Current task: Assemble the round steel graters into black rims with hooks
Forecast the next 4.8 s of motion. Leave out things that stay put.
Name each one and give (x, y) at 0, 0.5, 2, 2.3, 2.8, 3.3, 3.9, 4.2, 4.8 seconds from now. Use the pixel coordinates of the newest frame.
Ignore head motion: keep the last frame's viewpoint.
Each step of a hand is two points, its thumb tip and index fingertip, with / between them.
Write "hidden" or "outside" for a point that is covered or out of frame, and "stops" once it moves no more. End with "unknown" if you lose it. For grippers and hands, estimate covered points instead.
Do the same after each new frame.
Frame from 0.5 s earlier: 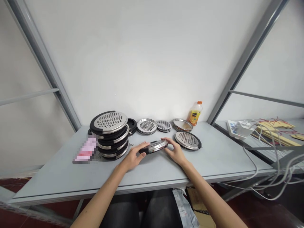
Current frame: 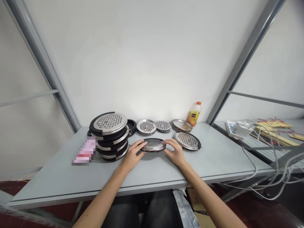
round steel grater with black rim and base: (153, 145) (152, 145) (152, 147) (152, 147) (152, 146) (158, 139) (153, 145) stops
left hand: (144, 151)/(147, 142) (141, 151)/(146, 142) (147, 158)/(146, 143) (148, 159)/(146, 144) (146, 152)/(144, 144) (149, 159)/(145, 138) (150, 164)/(148, 145) (149, 158)/(147, 145) (149, 158)/(147, 145)
right hand: (165, 148)/(163, 144) (160, 152)/(157, 143) (157, 160)/(155, 143) (157, 160)/(155, 143) (161, 153)/(159, 143) (166, 142)/(166, 139) (161, 145)/(165, 151) (163, 144)/(164, 150) (177, 146)/(178, 139)

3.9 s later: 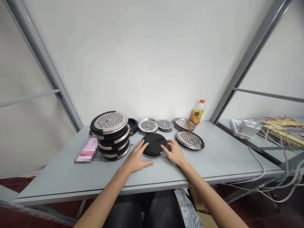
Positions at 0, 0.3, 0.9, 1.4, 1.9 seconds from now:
round steel grater with black rim and chain: (190, 140) (190, 140) (186, 140) (176, 134) (188, 132)
left hand: (152, 163)/(149, 144) (151, 157)/(148, 144) (151, 157)/(148, 144) unknown
right hand: (162, 145)/(167, 151) (164, 143)/(166, 150) (179, 146)/(180, 138) (174, 141)/(173, 133) (192, 138)/(192, 132)

